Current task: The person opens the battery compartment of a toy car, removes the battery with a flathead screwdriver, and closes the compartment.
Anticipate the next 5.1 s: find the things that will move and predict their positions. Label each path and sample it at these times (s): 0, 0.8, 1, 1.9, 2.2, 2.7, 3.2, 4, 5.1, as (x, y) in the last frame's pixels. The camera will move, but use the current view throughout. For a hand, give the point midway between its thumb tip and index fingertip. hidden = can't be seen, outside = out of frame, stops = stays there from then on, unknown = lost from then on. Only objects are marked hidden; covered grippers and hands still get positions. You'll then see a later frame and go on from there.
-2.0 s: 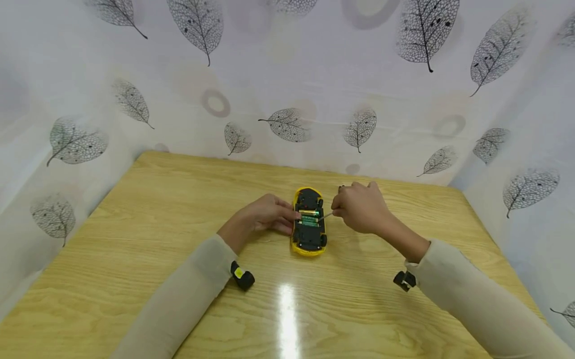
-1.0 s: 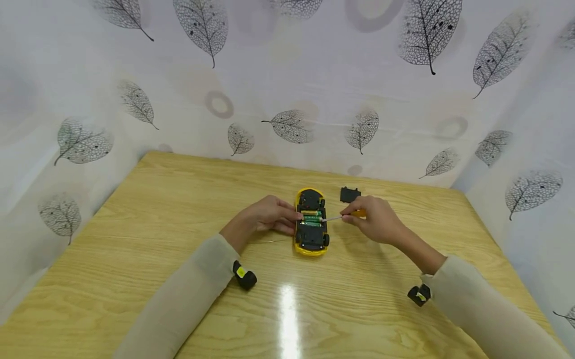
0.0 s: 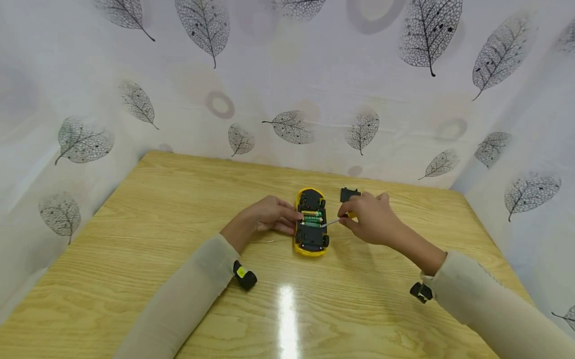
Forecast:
yellow-handled screwdriver: (348, 216) (343, 219) (342, 219) (335, 219) (333, 219) (349, 216) (351, 216) (359, 216) (394, 216)
right hand: (339, 222) (341, 221) (339, 221) (339, 220) (337, 218) (338, 220) (339, 221) (346, 220) (384, 204)

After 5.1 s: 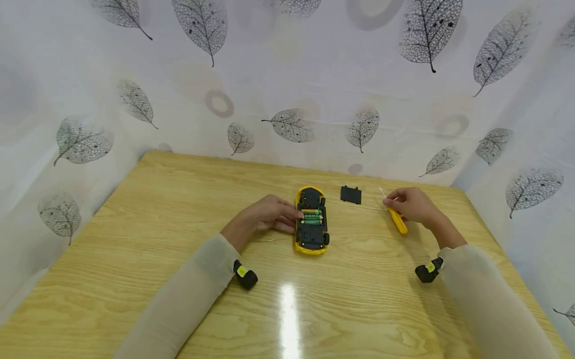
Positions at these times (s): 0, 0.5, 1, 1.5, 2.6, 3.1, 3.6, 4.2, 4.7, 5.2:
yellow-handled screwdriver: (394, 214) (401, 215) stops
right hand: (384, 202) (391, 201) (396, 203) (398, 204) (401, 202) (391, 198) (358, 200) (328, 209) (319, 213) (317, 214)

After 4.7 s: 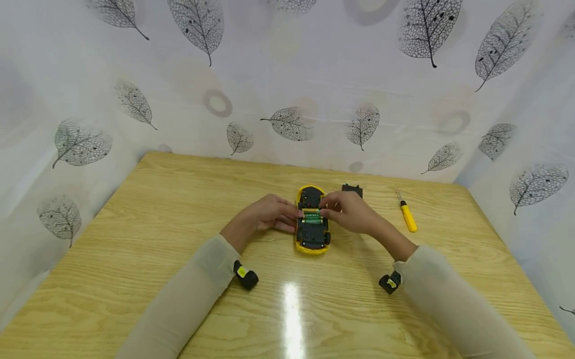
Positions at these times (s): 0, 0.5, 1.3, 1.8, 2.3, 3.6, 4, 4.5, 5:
gold AA battery: (313, 210) (312, 211) (313, 211) (311, 210) (320, 211) (350, 207) stops
right hand: (319, 212) (317, 213) (318, 215) (315, 211) (323, 212) (350, 212) (353, 209) stops

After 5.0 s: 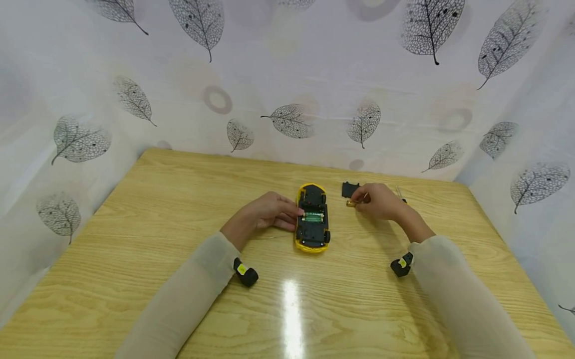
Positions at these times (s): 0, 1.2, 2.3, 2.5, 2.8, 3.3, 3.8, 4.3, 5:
green AA battery: (314, 214) (314, 214) (312, 215) (312, 215) (315, 214) (317, 213) (328, 206) (343, 205) (356, 208)
right hand: (354, 204) (317, 216) (309, 219) (309, 219) (309, 219) (311, 215) (323, 208) (340, 207) (354, 209)

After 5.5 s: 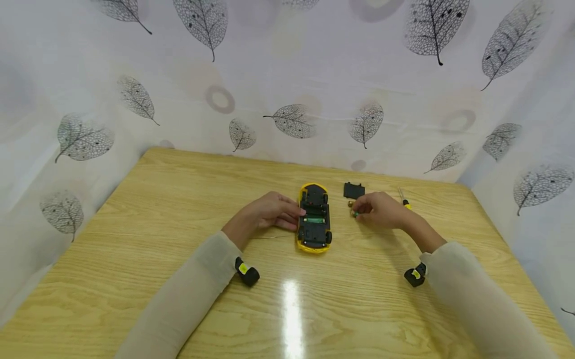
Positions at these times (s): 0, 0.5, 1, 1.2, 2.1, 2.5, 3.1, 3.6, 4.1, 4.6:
green AA battery: (314, 220) (314, 220) (314, 220) (314, 220) (314, 220) (313, 220) (312, 221) (319, 216) (337, 216) (355, 222)
right hand: (354, 216) (353, 217) (353, 210) (348, 210) (318, 221) (314, 224) (313, 223) (319, 217) (338, 219) (355, 225)

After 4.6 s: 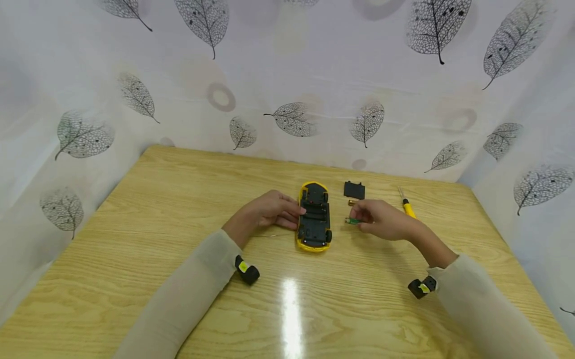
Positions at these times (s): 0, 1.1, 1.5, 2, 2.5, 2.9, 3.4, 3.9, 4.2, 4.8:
right hand: (355, 224) (362, 232) (362, 232) (364, 221) (359, 199) (357, 187) (356, 184) (355, 185) (356, 184) (362, 183)

